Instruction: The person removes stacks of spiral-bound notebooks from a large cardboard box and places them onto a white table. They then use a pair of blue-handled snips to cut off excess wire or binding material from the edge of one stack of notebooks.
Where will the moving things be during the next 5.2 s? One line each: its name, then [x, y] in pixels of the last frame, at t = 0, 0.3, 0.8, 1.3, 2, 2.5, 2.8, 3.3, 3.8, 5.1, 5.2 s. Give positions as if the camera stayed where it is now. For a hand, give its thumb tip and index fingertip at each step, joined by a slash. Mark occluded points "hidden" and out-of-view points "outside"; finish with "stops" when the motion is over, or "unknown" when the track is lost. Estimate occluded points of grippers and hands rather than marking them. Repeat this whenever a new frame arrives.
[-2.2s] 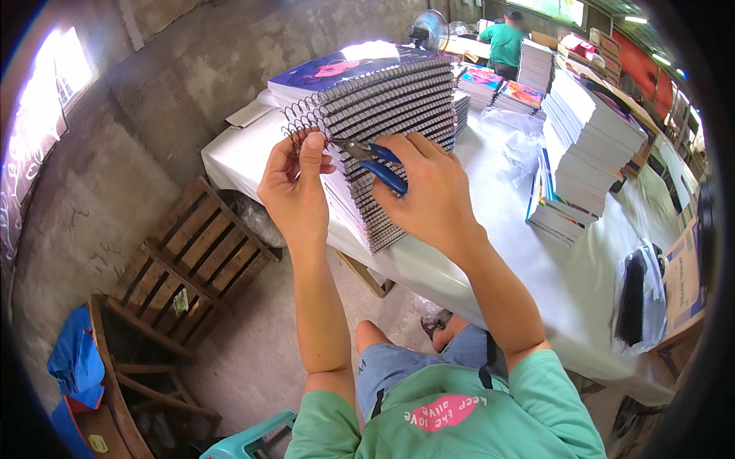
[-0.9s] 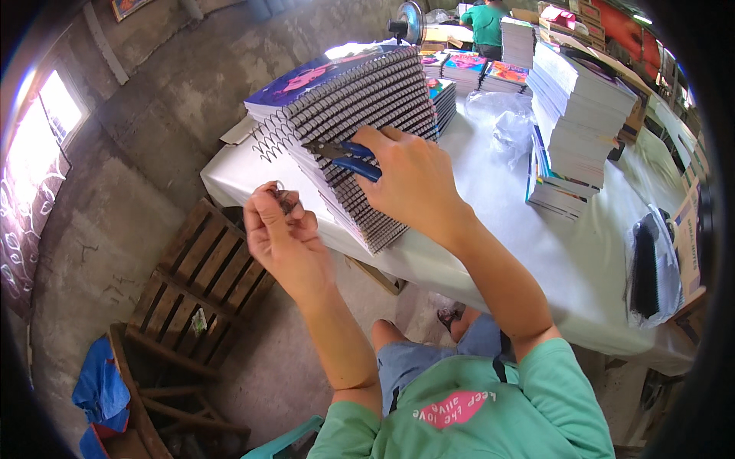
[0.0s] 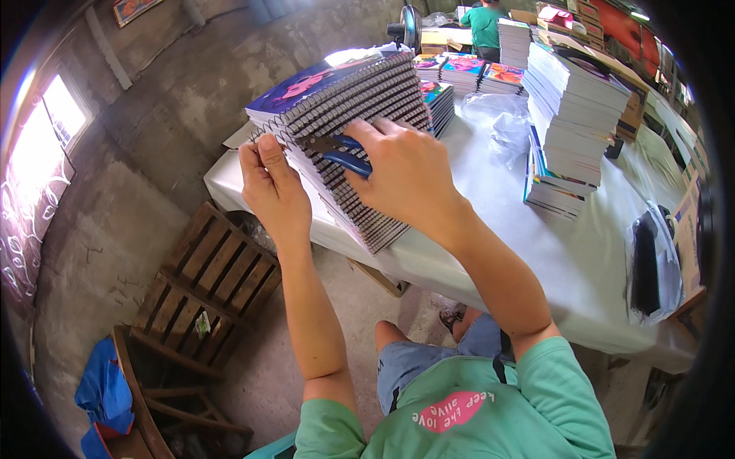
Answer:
blue-handled snips: [340, 151] [348, 144] [340, 140] [341, 146] [334, 127] [331, 137] [441, 181] [564, 281] [573, 279] [395, 264] [394, 264]
bunch of black spiral wire offcuts: [262, 164] [262, 161] [265, 158] [262, 160] [258, 162] [248, 165] [314, 223] [479, 128] hidden hidden hidden
left hand: [264, 135]/[280, 154] [266, 135]/[278, 152] [270, 137]/[276, 151] [250, 170]/[265, 169] [284, 127]/[276, 121] [261, 129]/[256, 128] [291, 178]/[306, 175] [473, 113]/[479, 117] [493, 141]/[490, 130] [335, 251]/[354, 254] [334, 250]/[354, 253]
right hand: [355, 171]/[358, 141] [363, 162]/[361, 125] [355, 161]/[355, 119] [358, 162]/[358, 134] [353, 146]/[350, 104] [344, 154]/[344, 116] [443, 201]/[444, 151] [559, 287]/[570, 266] [563, 289]/[573, 264] [396, 278]/[390, 258] [395, 276]/[389, 258]

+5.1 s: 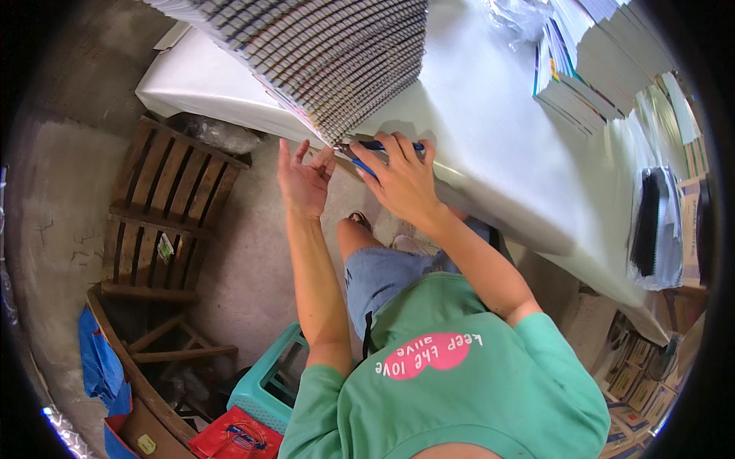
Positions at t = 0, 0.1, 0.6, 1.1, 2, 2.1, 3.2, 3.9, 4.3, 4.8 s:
blue-handled snips: [365, 155] [364, 155] [359, 163] [367, 141] outside outside outside [263, 2] [286, 35] [276, 21]
left hand: [282, 141]/[309, 142] [281, 140]/[309, 140] [280, 137]/[300, 138] [287, 136]/[299, 137] outside outside outside outside stops
right hand: [366, 172]/[357, 147] [365, 171]/[356, 147] [363, 179]/[358, 153] [367, 162]/[353, 140] [250, 2]/outside [249, 3]/outside [250, 2]/outside [276, 30]/outside [269, 15]/[254, 3] [272, 47]/outside

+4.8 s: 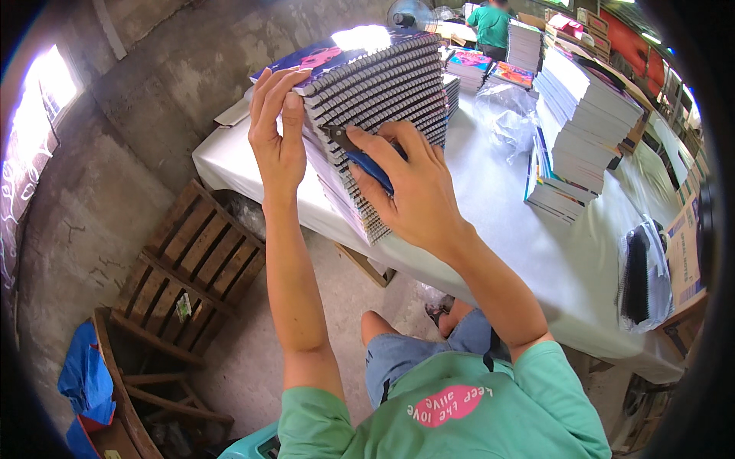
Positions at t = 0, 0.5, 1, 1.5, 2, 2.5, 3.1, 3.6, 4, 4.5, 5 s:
blue-handled snips: [365, 161] [374, 164] [377, 174] [370, 171] [369, 180] [376, 186] [371, 183] [377, 189] [374, 189] [386, 195] [370, 197]
left hand: [297, 92]/[304, 73] [297, 91]/[303, 74] [294, 93]/[299, 70] [291, 94]/[298, 72] [287, 94]/[298, 70] [285, 93]/[298, 71] [285, 94]/[296, 71] [285, 93]/[296, 71] [285, 91]/[291, 69] stops
right hand: [360, 175]/[358, 137] [366, 181]/[367, 143] [368, 190]/[372, 153] [359, 191]/[355, 167] [364, 194]/[366, 166] [372, 199]/[373, 163] [364, 201]/[363, 168] [374, 203]/[375, 166] [370, 204]/[368, 170] [379, 208]/[384, 174] [365, 215]/[363, 182]

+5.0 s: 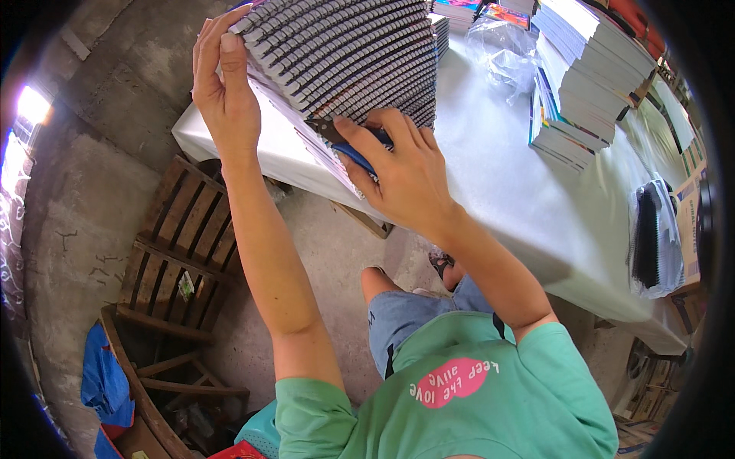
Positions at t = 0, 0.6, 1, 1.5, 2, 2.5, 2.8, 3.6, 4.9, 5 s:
blue-handled snips: [350, 145] [349, 143] [368, 147] [363, 154] [356, 154] [360, 155] [361, 151] [367, 149] [361, 157] [362, 162]
left hand: [226, 38]/[236, 15] [224, 36]/[233, 15] [225, 37]/[236, 16] [218, 40]/[230, 15] [221, 38]/[231, 13] [220, 36]/[231, 14] [222, 36]/[232, 15] [220, 38]/[230, 16] [239, 25]/[249, 3] [222, 33]/[229, 13]
right hand: [347, 166]/[341, 128] [341, 162]/[340, 130] [365, 163]/[362, 125] [352, 174]/[355, 139] [350, 173]/[345, 159] [360, 172]/[356, 136] [362, 171]/[351, 137] [366, 168]/[355, 139] [360, 169]/[351, 141] [352, 174]/[348, 147]

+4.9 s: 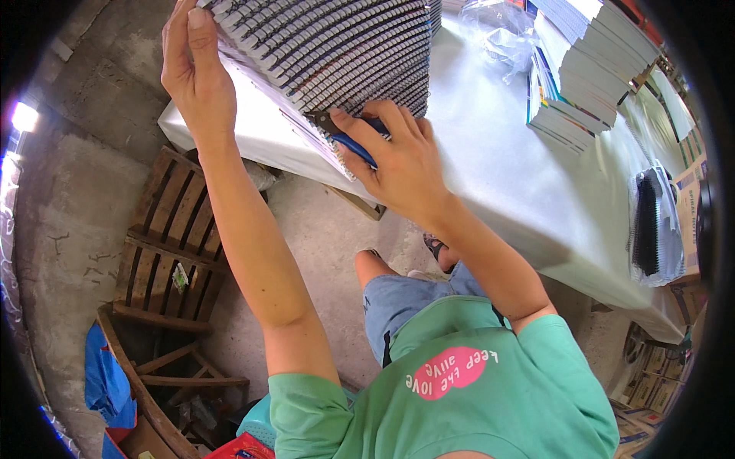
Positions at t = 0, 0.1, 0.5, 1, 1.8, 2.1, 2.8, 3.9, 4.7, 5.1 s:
blue-handled snips: [349, 135] [350, 141] [360, 150] [353, 168] [360, 152] [361, 149] [360, 168] [369, 154] [373, 114] [373, 123]
left hand: outside [191, 11]/outside [193, 14]/outside [191, 16]/outside [189, 13]/outside [188, 16]/outside [182, 17]/[189, 3] [177, 19]/[184, 4] stops
right hand: [349, 149]/[338, 119] [340, 155]/[336, 126] [353, 161]/[350, 125] [346, 159]/[347, 127] [351, 167]/[352, 136] [358, 163]/[353, 132] [351, 166]/[349, 137] [362, 167]/[359, 137] [376, 130]/[341, 128] [371, 133]/[346, 121]

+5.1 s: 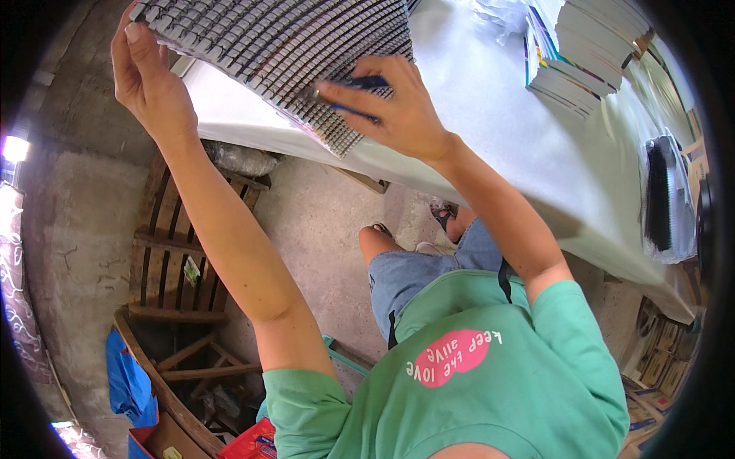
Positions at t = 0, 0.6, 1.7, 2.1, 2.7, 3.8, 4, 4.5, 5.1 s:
blue-handled snips: [350, 96] [410, 128] [347, 99] [345, 110] [343, 124] [345, 134] [349, 135] [354, 121] [354, 131]
left hand: [126, 35]/[138, 17] [314, 108]/[195, 97] [301, 122]/[235, 98] [307, 123]/[236, 97] [305, 115]/[223, 97] [309, 122]/[235, 90] [310, 125]/[237, 89] [313, 125]/[241, 89] [318, 124]/[236, 93]
right hand: [351, 107]/[319, 99] [402, 142]/[390, 115] [353, 112]/[323, 105] [346, 128]/[323, 109] [339, 141]/[324, 114] [334, 149]/[338, 126] [339, 148]/[346, 121] [350, 136]/[348, 120] [350, 144]/[350, 115]

